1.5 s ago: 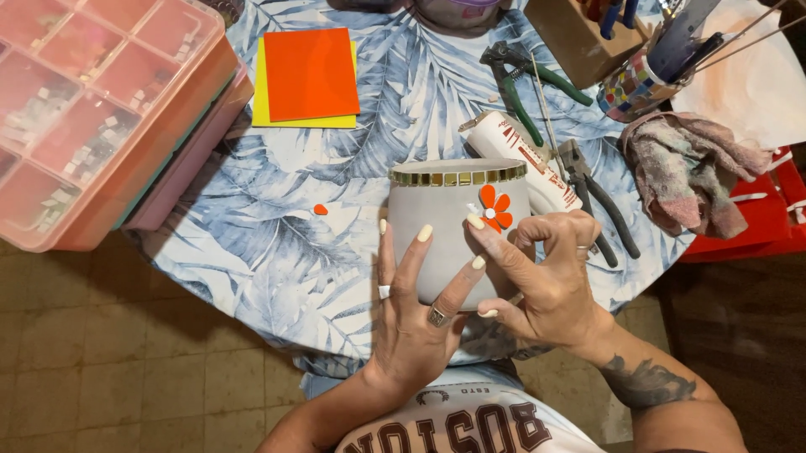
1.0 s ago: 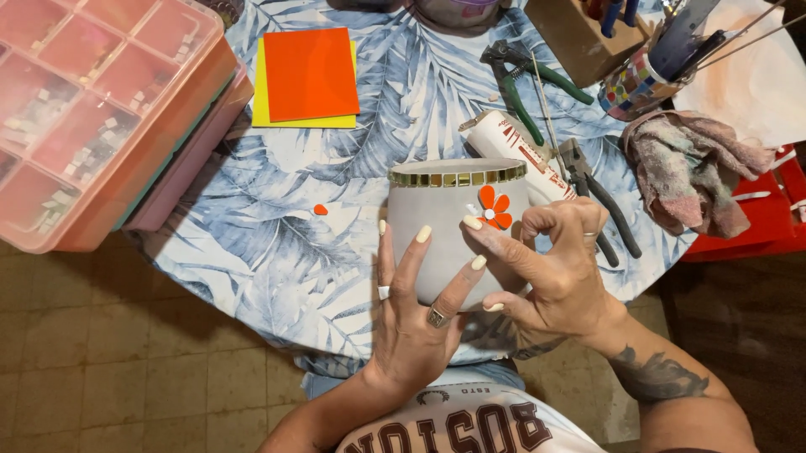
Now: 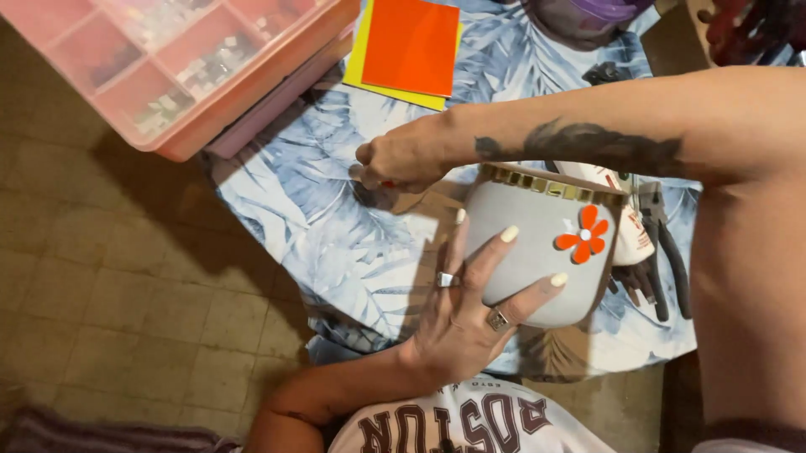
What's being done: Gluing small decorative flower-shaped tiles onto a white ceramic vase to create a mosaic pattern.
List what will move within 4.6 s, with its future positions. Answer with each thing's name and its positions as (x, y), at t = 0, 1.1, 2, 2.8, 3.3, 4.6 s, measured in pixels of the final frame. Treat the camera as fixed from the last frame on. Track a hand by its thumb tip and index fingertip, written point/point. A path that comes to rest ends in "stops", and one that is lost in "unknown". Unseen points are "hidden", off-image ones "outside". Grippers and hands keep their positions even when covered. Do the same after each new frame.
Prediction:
white ceramic vase with gold tile rim: (542, 247) (575, 233) (608, 238) stops
small orange petal tile: (388, 185) hidden hidden (673, 213) (669, 216) (670, 227)
left hand: (531, 298)/(554, 283) (547, 349)/(559, 255) (578, 333)/(577, 238) (581, 330)/(581, 240) stops
right hand: (391, 187)/(379, 187) (654, 157)/(652, 147) (740, 234)/(735, 219) (675, 218)/(650, 201) (675, 214)/(652, 202) (670, 226)/(657, 213)

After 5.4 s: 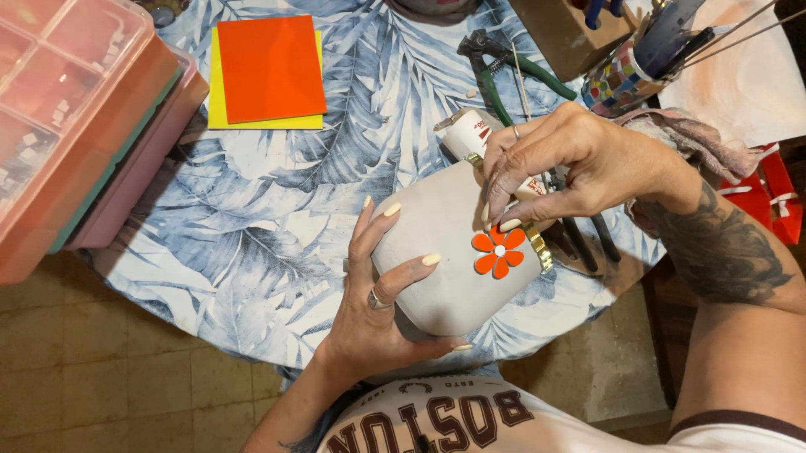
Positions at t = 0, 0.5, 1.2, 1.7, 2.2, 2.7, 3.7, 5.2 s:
right hand: (504, 232)/(488, 219) (539, 198)/(505, 201) (573, 272)/(547, 227) (577, 255)/(561, 208) (544, 235)/(505, 220) (520, 236)/(484, 233) (533, 240)/(493, 228) (557, 256)/(532, 217)

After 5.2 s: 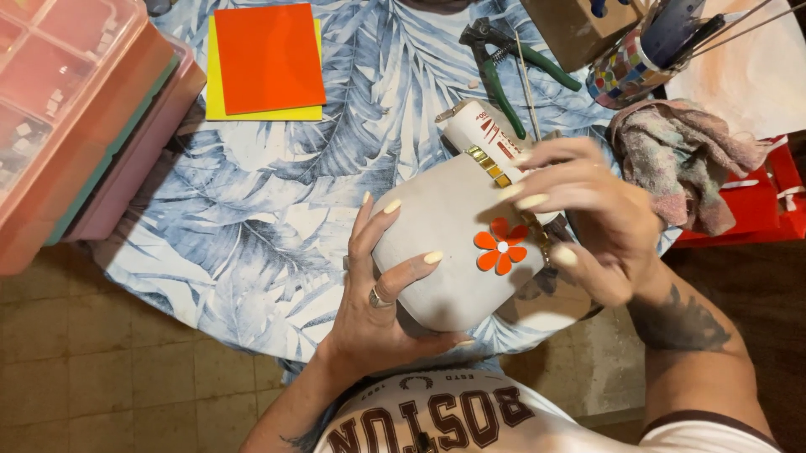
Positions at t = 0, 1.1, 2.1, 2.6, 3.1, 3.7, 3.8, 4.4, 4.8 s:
white ceramic vase with gold tile rim: (460, 243) (493, 237) (455, 245) (452, 247) (448, 248) (447, 249) (447, 247) (436, 252) (422, 258)
small orange petal tile: (500, 228) (526, 221) (482, 235) (476, 236) (475, 236) (474, 238) (472, 239) (456, 235) (435, 248)
left hand: (469, 338)/(431, 261) (476, 247)/(481, 213) (455, 256)/(454, 239) (450, 258)/(450, 242) (446, 261)/(445, 242) (449, 290)/(434, 231) (458, 324)/(422, 228) (425, 325)/(401, 227) (428, 335)/(403, 255)
right hand: (558, 249)/(533, 209) (568, 237)/(541, 212) (534, 250)/(516, 222) (531, 252)/(512, 223) (526, 252)/(507, 225) (524, 252)/(508, 225) (524, 252)/(507, 224) (508, 224)/(476, 208) (481, 225)/(449, 211)

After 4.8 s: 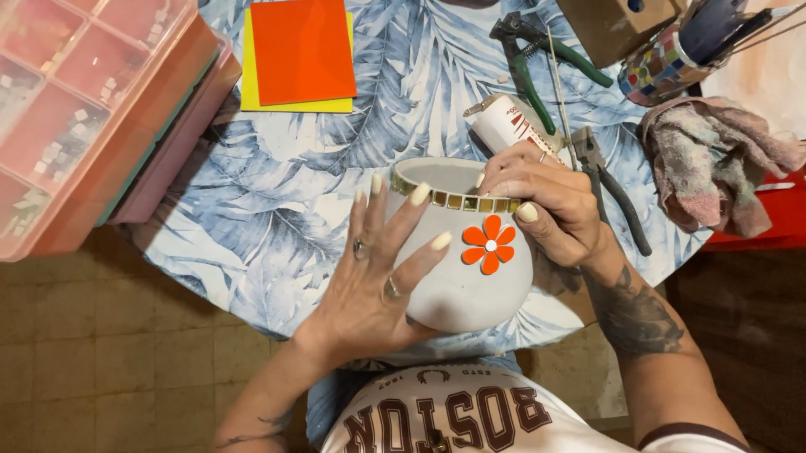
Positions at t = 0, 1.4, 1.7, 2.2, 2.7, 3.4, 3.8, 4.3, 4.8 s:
small orange petal tile: (474, 237) (455, 234) (449, 234) (459, 237) (458, 240) stops
left hand: (461, 322)/(443, 241) (467, 318)/(445, 262) (462, 319)/(440, 263) (463, 323)/(452, 270) (468, 323)/(448, 267) (470, 337)/(444, 266) (468, 339)/(444, 268) (464, 339)/(445, 269) (462, 344)/(444, 271)
right hand: (523, 213)/(487, 201) (489, 275)/(499, 265) (480, 266)/(490, 264) (482, 263)/(494, 264) (508, 270)/(512, 259) (514, 288)/(494, 265) (488, 279)/(474, 267) (495, 280)/(477, 264) (494, 283)/(476, 266)

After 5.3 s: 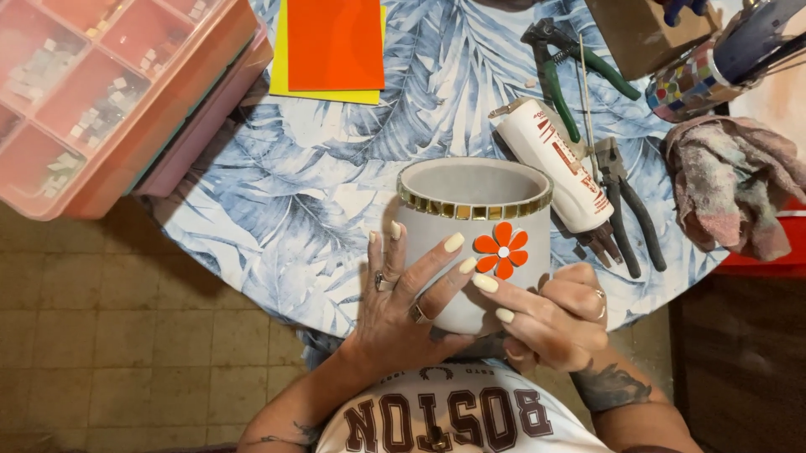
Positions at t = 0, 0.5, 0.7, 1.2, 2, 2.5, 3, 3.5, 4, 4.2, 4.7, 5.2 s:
right hand: (514, 347)/(505, 306) (503, 336)/(511, 304) (502, 332)/(511, 301) (505, 330)/(515, 297) (506, 323)/(518, 293) (506, 320)/(518, 290) (502, 319)/(516, 289) (500, 317)/(515, 290) (506, 336)/(519, 312) (508, 345)/(507, 310) (501, 338)/(511, 306) (585, 255)/(566, 240)

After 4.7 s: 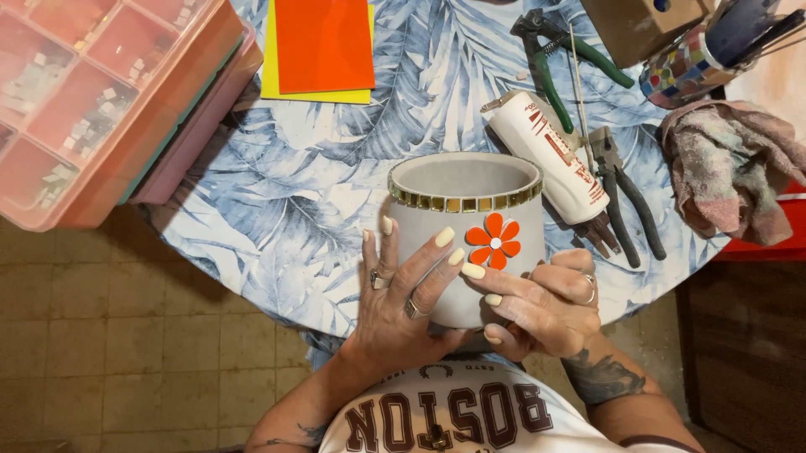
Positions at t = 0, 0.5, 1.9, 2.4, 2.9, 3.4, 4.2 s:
right hand: (491, 331)/(500, 298) (571, 245)/(553, 231) (521, 247)/(500, 229) (518, 247)/(495, 232) (519, 247)/(495, 232) (527, 328)/(509, 290) (508, 336)/(504, 281)

